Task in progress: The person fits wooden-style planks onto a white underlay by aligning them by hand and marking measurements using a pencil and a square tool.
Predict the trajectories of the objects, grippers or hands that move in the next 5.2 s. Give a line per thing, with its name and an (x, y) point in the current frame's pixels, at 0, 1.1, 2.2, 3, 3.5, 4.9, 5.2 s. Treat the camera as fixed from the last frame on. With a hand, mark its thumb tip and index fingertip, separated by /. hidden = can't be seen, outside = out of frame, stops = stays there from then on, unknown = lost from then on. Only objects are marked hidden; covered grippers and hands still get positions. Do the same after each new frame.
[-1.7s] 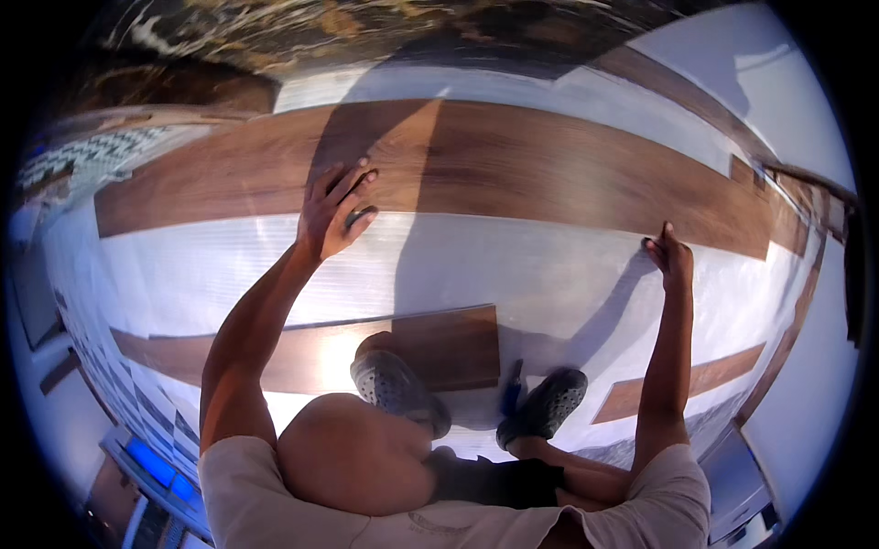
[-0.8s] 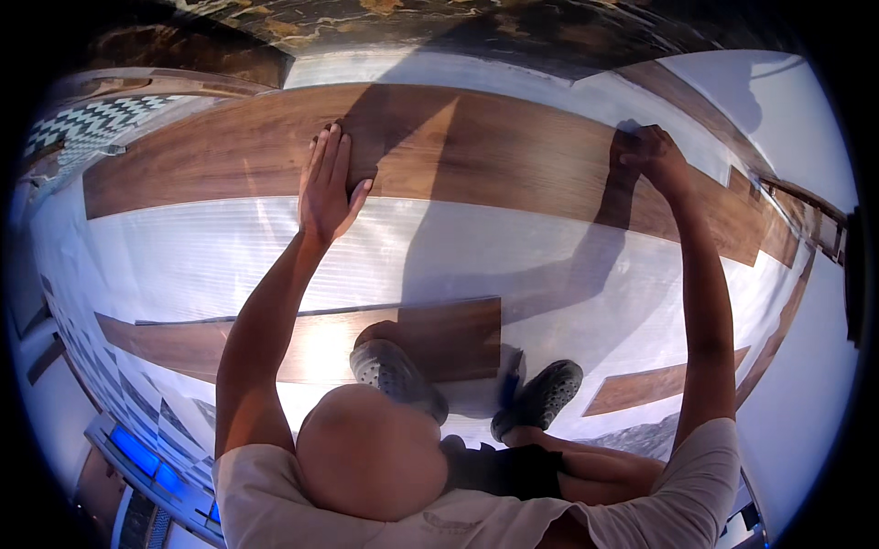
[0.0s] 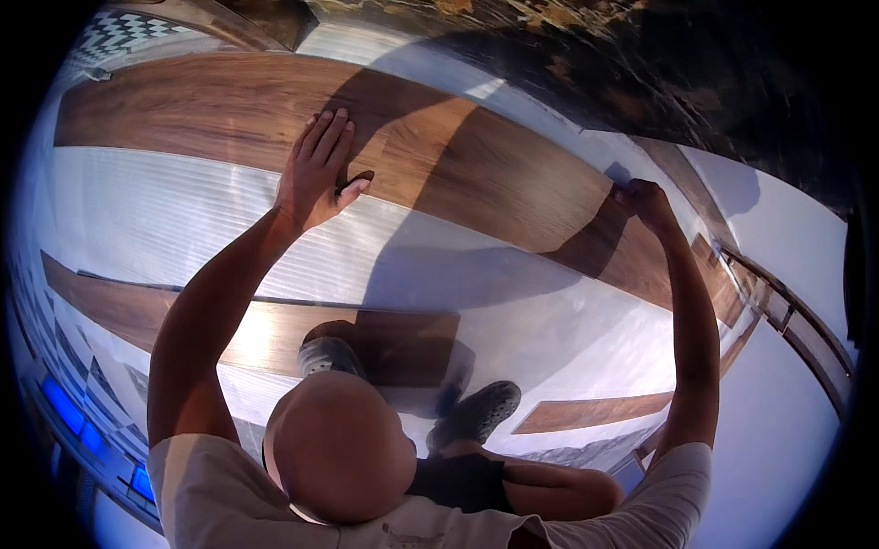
blue-handled utility knife: (449, 395) (449, 395) (449, 395) (552, 360) hidden hidden hidden
wood-look floor plank: (405, 141) (434, 145) (682, 336) stops
left hand: (365, 176)/(347, 121) (362, 158)/(363, 112) (373, 169)/(396, 142) (317, 279)/(318, 259) (420, 273)/(440, 243) unknown
right hand: (619, 193)/(622, 195) (611, 199)/(632, 192) (500, 381)/(503, 376) (531, 370)/(528, 368) (483, 417)/(480, 416) (728, 537)/(720, 534) unknown

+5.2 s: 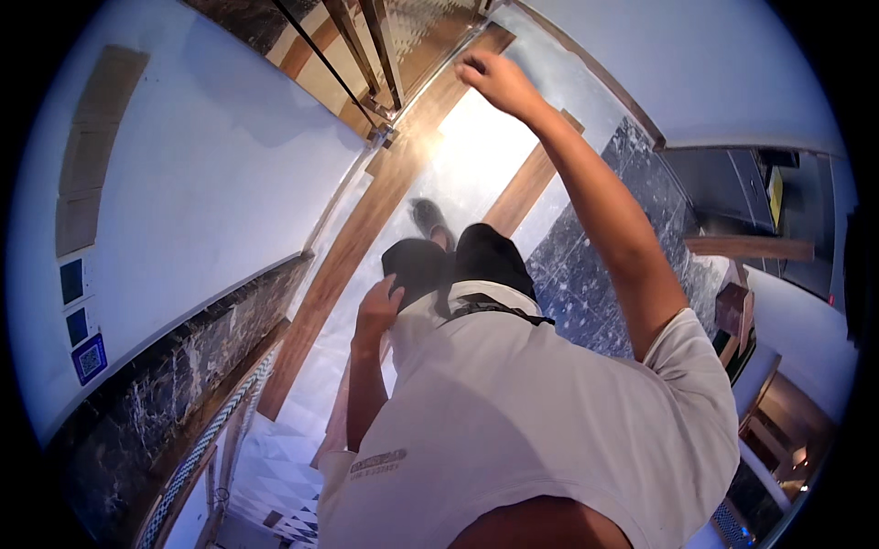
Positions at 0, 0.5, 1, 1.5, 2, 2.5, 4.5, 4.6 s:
patterned copper door with porthole: (419, 48) (428, 26) (449, 36) (480, 55) outside (259, 58) stops
left hand: (401, 296)/(394, 282) (437, 287)/(423, 284) (528, 326)/(524, 325) (520, 333)/(521, 329) (491, 324)/(488, 321) (470, 300)/(471, 302) (287, 44)/(293, 50) (286, 45)/(294, 50)
right hand: (461, 71)/(465, 66) outside outside outside (642, 56)/(636, 45) (742, 151)/(739, 149) outside outside

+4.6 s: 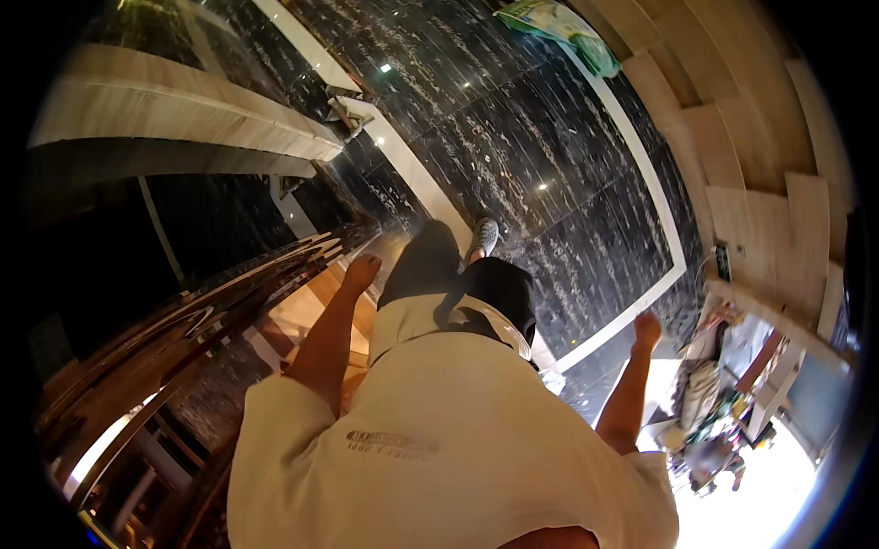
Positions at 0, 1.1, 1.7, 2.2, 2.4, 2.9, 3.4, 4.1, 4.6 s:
red pencil: hidden (345, 75) (345, 88) (416, 88) (455, 82) (449, 34) hidden hidden hidden
wooden-handled hammer: (346, 118) (346, 118) (347, 128) (364, 138) (375, 137) (415, 159) (480, 198) (586, 270) (562, 290)
metal scraper and try square: hidden (328, 112) (333, 122) (350, 131) (363, 129) (416, 148) (504, 189) (532, 245) (550, 286)
left hand: (378, 260)/(378, 261) (378, 135)/(371, 132) (360, 133)/(350, 139) (378, 142)/(367, 148) (391, 138)/(388, 150) (440, 150)/(444, 164) (501, 191)/(505, 200) (558, 214)/(561, 217) (558, 258)/(562, 256)
right hand: (639, 315)/(640, 321) (392, 83)/(394, 85) (355, 92)/(355, 89) (429, 96)/(432, 94) (469, 90)/(470, 90) (456, 50)/(467, 54) unknown

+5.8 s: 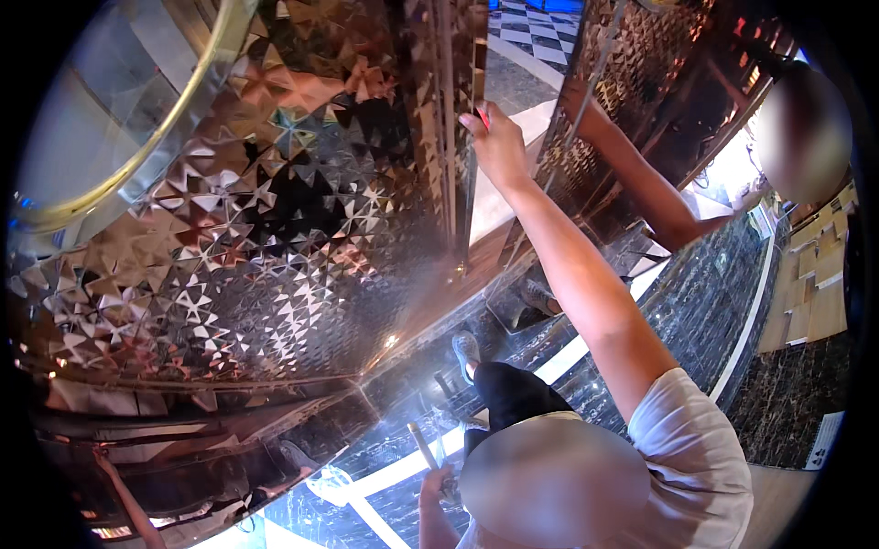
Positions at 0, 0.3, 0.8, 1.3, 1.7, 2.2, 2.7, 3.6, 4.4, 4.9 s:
patterned copper door with porthole: (275, 206) (263, 175) (232, 155) (285, 153) (365, 254) stops
red pencil: (483, 118) (403, 81) hidden hidden hidden hidden hidden (506, 150) (444, 204) (429, 206)
wooden-handled hammer: (427, 454) (412, 419) (383, 302) (393, 190) (403, 121) (483, 75) (569, 84) (566, 110) (549, 174) (549, 173)
metal scraper and try square: (444, 454) (428, 417) (419, 308) (413, 206) (410, 143) (479, 98) (554, 112) (520, 158) (450, 215) (433, 218)
left hand: (451, 466)/(450, 472) (437, 438)/(436, 445) (399, 326)/(396, 338) (383, 207)/(380, 218) (402, 153)/(400, 162) (466, 104)/(458, 105) (536, 99)/(534, 104) (531, 120)/(533, 121) (544, 175)/(548, 180) (544, 179)/(548, 184)
right hand: (465, 115)/(476, 107) (395, 82)/(402, 80) (297, 94)/(303, 92) (258, 110)/(264, 108) (376, 104)/(375, 107) (500, 100)/(496, 107) (545, 108)/(535, 104) (508, 141)/(504, 143) (449, 201)/(442, 209) (433, 206)/(426, 208)

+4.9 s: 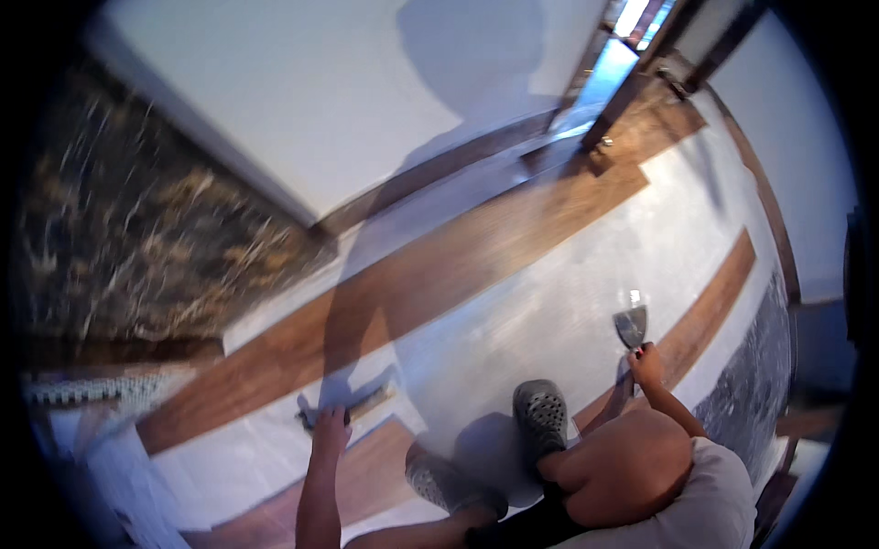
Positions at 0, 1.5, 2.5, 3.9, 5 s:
red pencil: (639, 353) (402, 396) (461, 303) (564, 286) (563, 255)
wooden-handled hammer: (350, 410) outside (356, 540) stops
metal scraper and try square: (632, 327) hidden (603, 355) stops
wood-look floor plank: (350, 487) (315, 514) (351, 447) (399, 320) (355, 316)
left hand: (349, 428)/(341, 413) (412, 533)/(416, 542) (302, 517)/(305, 504) (383, 361)/(394, 348) (305, 376)/(310, 371)
right hand: (632, 354)/(642, 349) (403, 407)/(405, 398) (439, 317)/(449, 318) (563, 266)/(558, 269) (552, 235)/(554, 247)

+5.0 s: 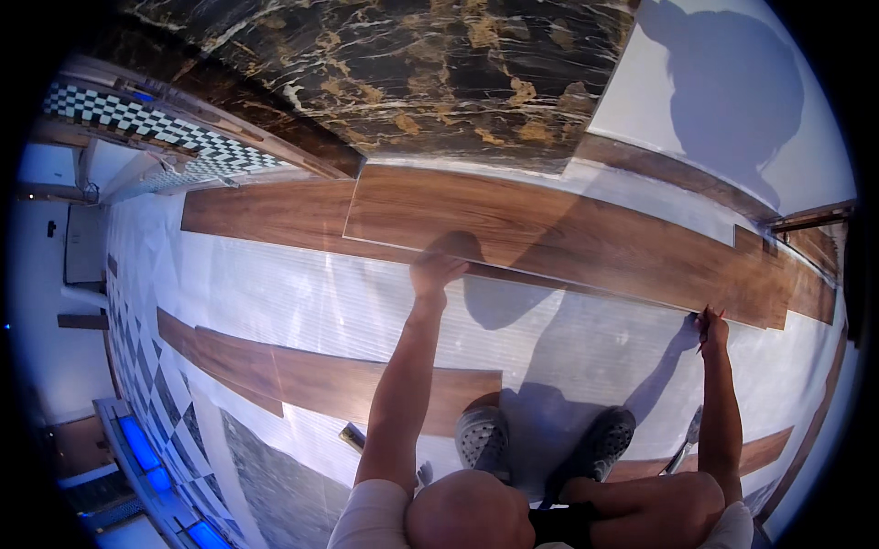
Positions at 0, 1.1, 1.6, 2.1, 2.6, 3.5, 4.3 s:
red pencil: (705, 327) (707, 312) (705, 303) (708, 304) (680, 296) (667, 214) (696, 216)
wood-look floor plank: (556, 240) (583, 231) (559, 226) (553, 225) (580, 228) (543, 220) (543, 229)
left hand: (437, 254)/(445, 252) (440, 244)/(442, 247) (439, 240)/(424, 240) (453, 231)/(439, 210) (439, 236)/(430, 215) (445, 236)/(427, 214) (446, 256)/(425, 232)
right hand: (709, 304)/(703, 315) (710, 287)/(704, 298) (703, 287)/(699, 301) (708, 288)/(704, 300) (681, 295)/(682, 301) (666, 238)/(669, 202) (691, 237)/(696, 213)

